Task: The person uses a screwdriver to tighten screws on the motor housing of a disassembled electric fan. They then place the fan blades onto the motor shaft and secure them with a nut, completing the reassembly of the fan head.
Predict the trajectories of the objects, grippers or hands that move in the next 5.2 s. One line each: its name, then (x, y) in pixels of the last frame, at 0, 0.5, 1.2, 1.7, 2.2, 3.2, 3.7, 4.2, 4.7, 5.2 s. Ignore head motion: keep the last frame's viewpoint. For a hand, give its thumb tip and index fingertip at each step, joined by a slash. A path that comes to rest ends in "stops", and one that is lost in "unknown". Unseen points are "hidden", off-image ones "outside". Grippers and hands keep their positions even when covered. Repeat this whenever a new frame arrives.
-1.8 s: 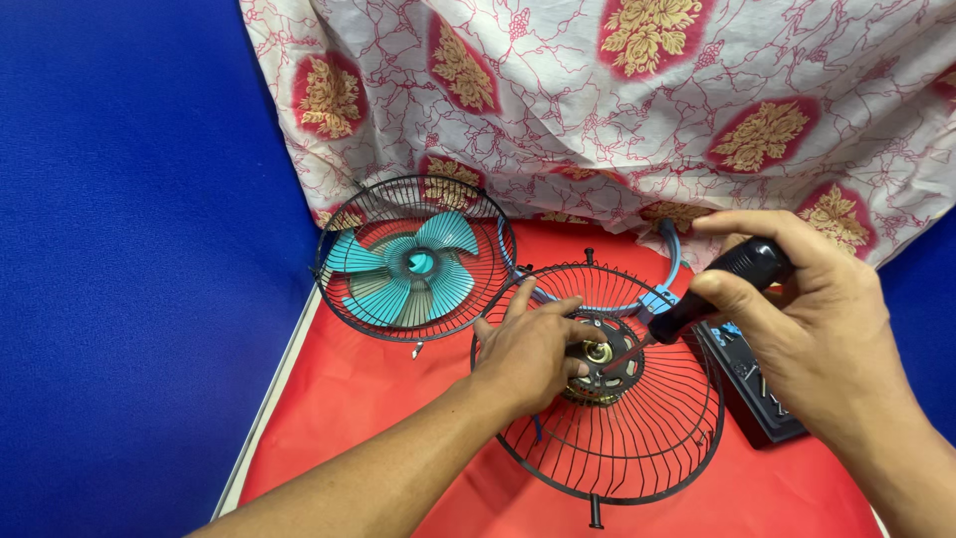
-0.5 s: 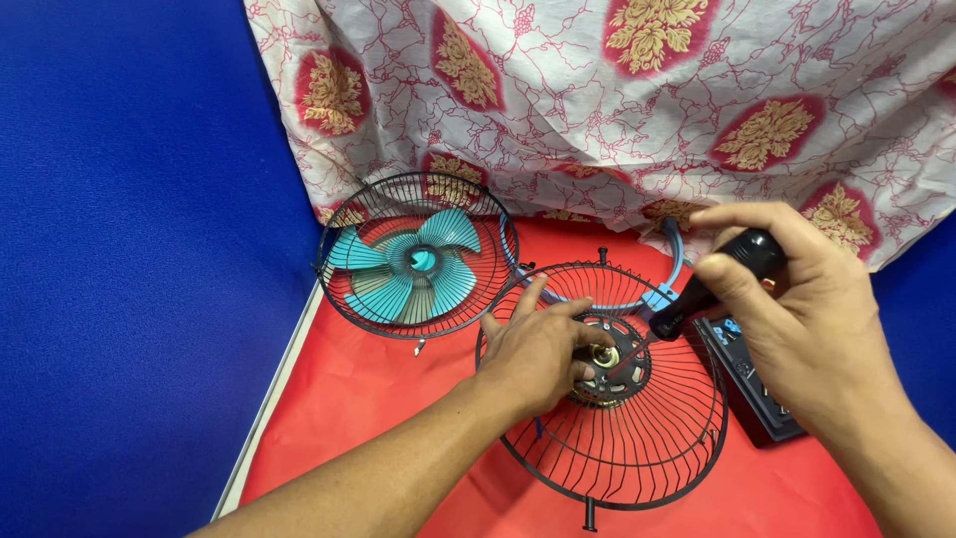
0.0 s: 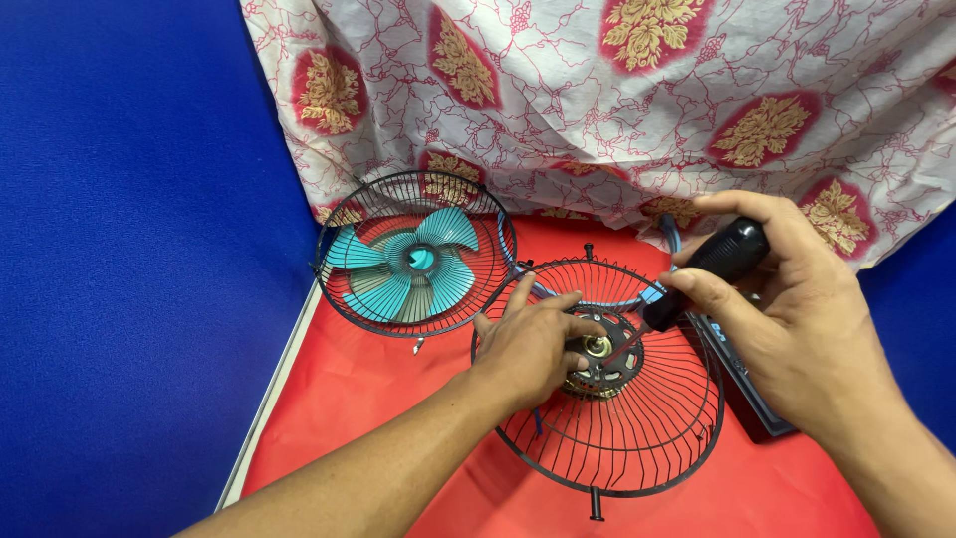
black-handled screwdriver: (687, 291) (718, 273) (708, 295) (750, 314) (714, 324) (669, 357) (613, 314) (610, 312) (617, 310) (620, 310)
front wire fan grille: (417, 257) (417, 257) (417, 257) (417, 257) (417, 257) (417, 257) (393, 300) (394, 298) (396, 337) (396, 341)
left hand: (582, 373)/(603, 335) (580, 371)/(591, 343) (602, 414)/(595, 341) (596, 398)/(596, 342) (581, 374)/(597, 338) (581, 341)/(593, 329) (574, 343)/(599, 328) (577, 355)/(595, 336) (569, 345)/(594, 333) (568, 345)/(589, 339)
right hand: (688, 278)/(707, 210) (741, 249)/(782, 206) (722, 275)/(754, 230) (783, 269)/(837, 203) (738, 312)/(789, 277) (665, 392)/(676, 391) (615, 347)/(636, 349) (608, 345)/(637, 348) (608, 344)/(640, 348) (612, 345)/(631, 343)

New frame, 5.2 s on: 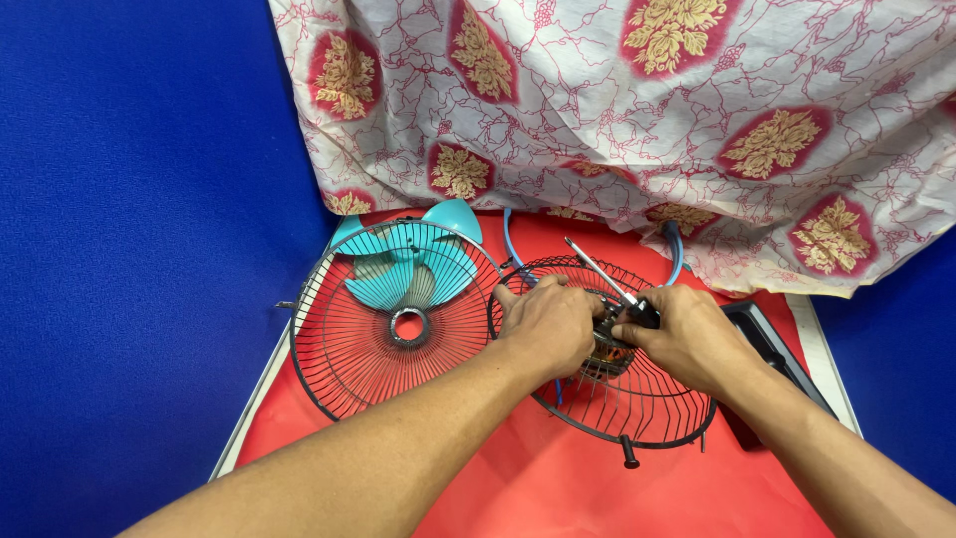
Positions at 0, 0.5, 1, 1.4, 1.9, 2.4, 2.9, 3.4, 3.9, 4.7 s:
black-handled screwdriver: (630, 300) (632, 308) (637, 317) (634, 318) (633, 310) (640, 309) (632, 310) (672, 292) (714, 324) (751, 281)
rear fan grille with motor: (602, 347) (601, 349) (601, 349) (601, 350) (601, 346) (606, 344) (606, 344) (607, 341) (605, 340) (621, 367)
left hand: (579, 330)/(599, 327) (596, 334)/(600, 334) (592, 334)/(601, 337) (582, 334)/(602, 324) (507, 344)/(501, 318) (548, 307)/(551, 334) (544, 310)/(552, 332) (547, 309)/(547, 331) (544, 309)/(537, 321) (558, 341)/(546, 334)
right hand: (622, 333)/(639, 333) (623, 342)/(637, 344) (620, 339)/(637, 340) (615, 343)/(636, 339) (616, 335)/(636, 331) (618, 335)/(636, 336) (616, 332)/(627, 328) (649, 320)/(653, 324) (737, 354)/(746, 325) (784, 263)/(821, 203)

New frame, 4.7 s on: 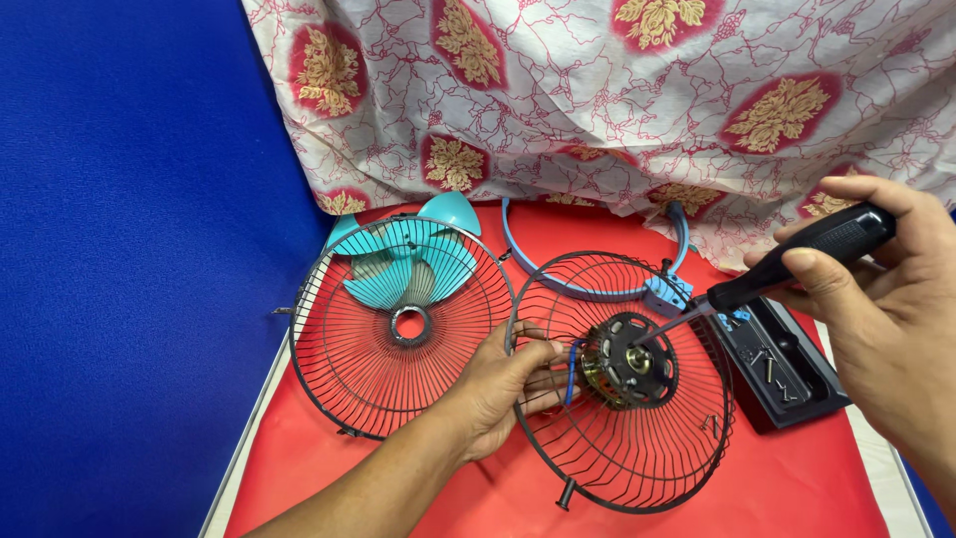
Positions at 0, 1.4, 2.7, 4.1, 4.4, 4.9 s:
black-handled screwdriver: (762, 276) (742, 368) (794, 341) (727, 308) stops
rear fan grille with motor: (624, 372) (620, 362) (609, 370) (604, 358) stops
left hand: (556, 346)/(544, 337) (542, 333)/(559, 270) (611, 366)/(607, 343) (594, 347)/(596, 324) (596, 350)/(599, 321) (578, 360)/(595, 317)
right hand: (799, 256)/(839, 187) (695, 386)/(721, 378) (805, 293)/(804, 243) (746, 292)/(787, 240) (751, 292)/(790, 242) (756, 294)/(801, 240)

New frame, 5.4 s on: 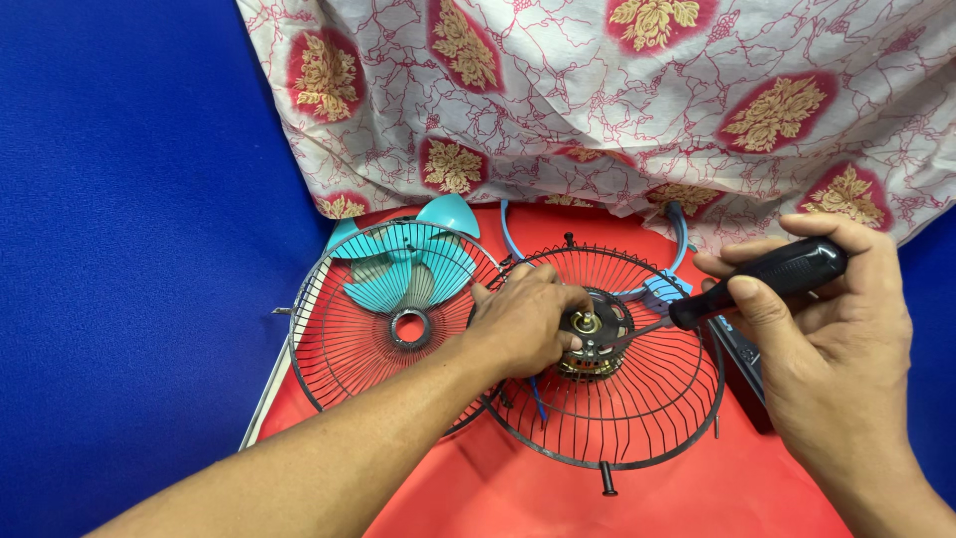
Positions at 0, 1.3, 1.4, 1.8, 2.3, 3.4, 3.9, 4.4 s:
black-handled screwdriver: (721, 297) (668, 266) (667, 260) (671, 265) (677, 257) (680, 258) (679, 268) (690, 272)
left hand: (577, 353)/(585, 316) (581, 355)/(594, 318) (580, 354)/(593, 316) (576, 352)/(592, 313) (575, 346)/(590, 309) (576, 347)/(603, 309) (586, 373)/(609, 332) (583, 367)/(606, 324)
right hand: (743, 280)/(788, 226) (687, 252)/(696, 157) (708, 246)/(700, 156) (690, 238)/(693, 161) (703, 224)/(708, 151) (706, 243)/(707, 162) (688, 231)/(703, 178) (704, 246)/(722, 174)

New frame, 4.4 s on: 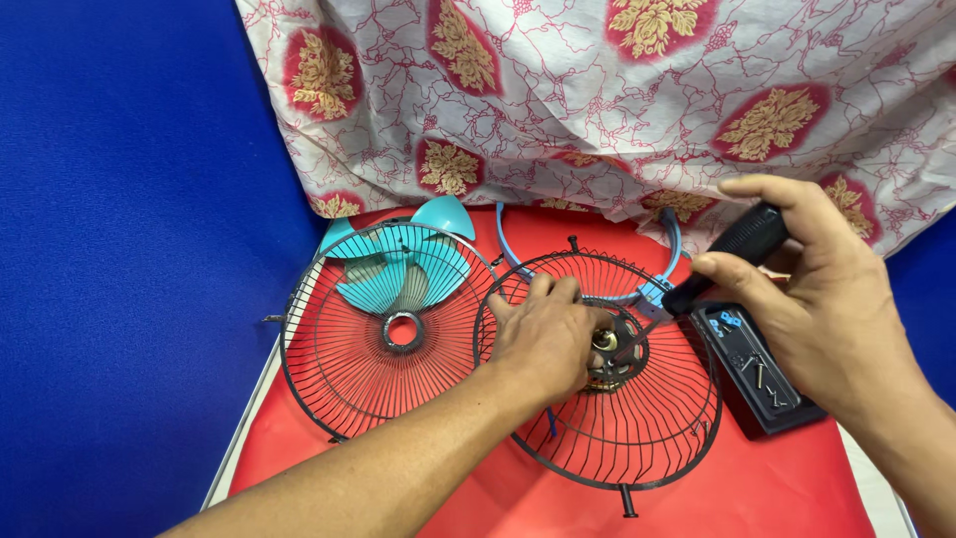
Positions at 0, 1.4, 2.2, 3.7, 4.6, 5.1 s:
right hand: (714, 257)/(731, 186) (732, 243)/(705, 194) (734, 232)/(722, 178) (745, 235)/(722, 185) (761, 234)/(733, 192) (751, 241)/(736, 218)

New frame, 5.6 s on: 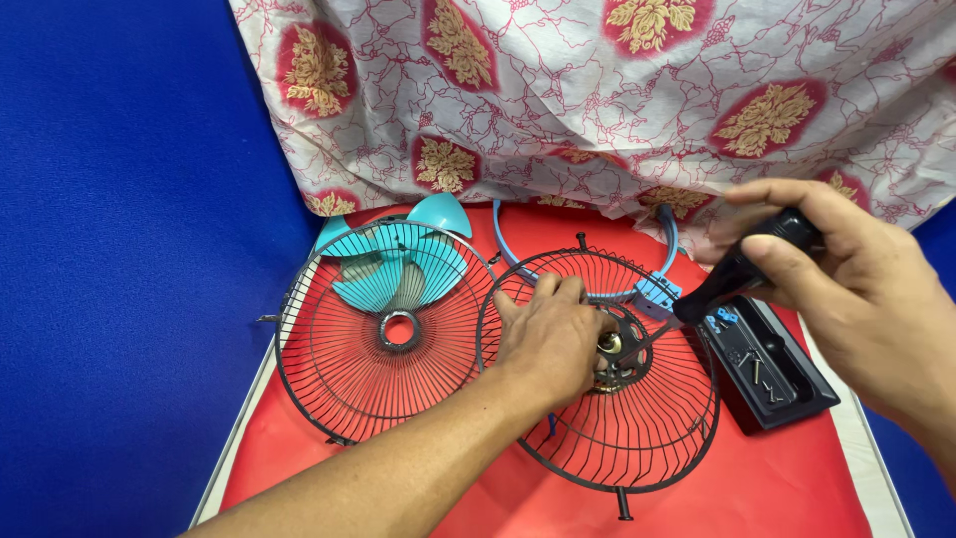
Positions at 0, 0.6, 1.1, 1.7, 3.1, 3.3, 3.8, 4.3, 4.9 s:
black-handled screwdriver: (717, 288) (703, 285) (713, 285) (711, 281) (714, 291) (717, 284) (698, 285) (695, 286) (702, 298)
right hand: (754, 240)/(729, 202) (740, 244)/(721, 194) (727, 251)/(726, 201) (736, 243)/(735, 192) (738, 246)/(740, 227) (757, 241)/(738, 189) (719, 246)/(710, 191) (716, 254)/(720, 191) (728, 264)/(731, 222)

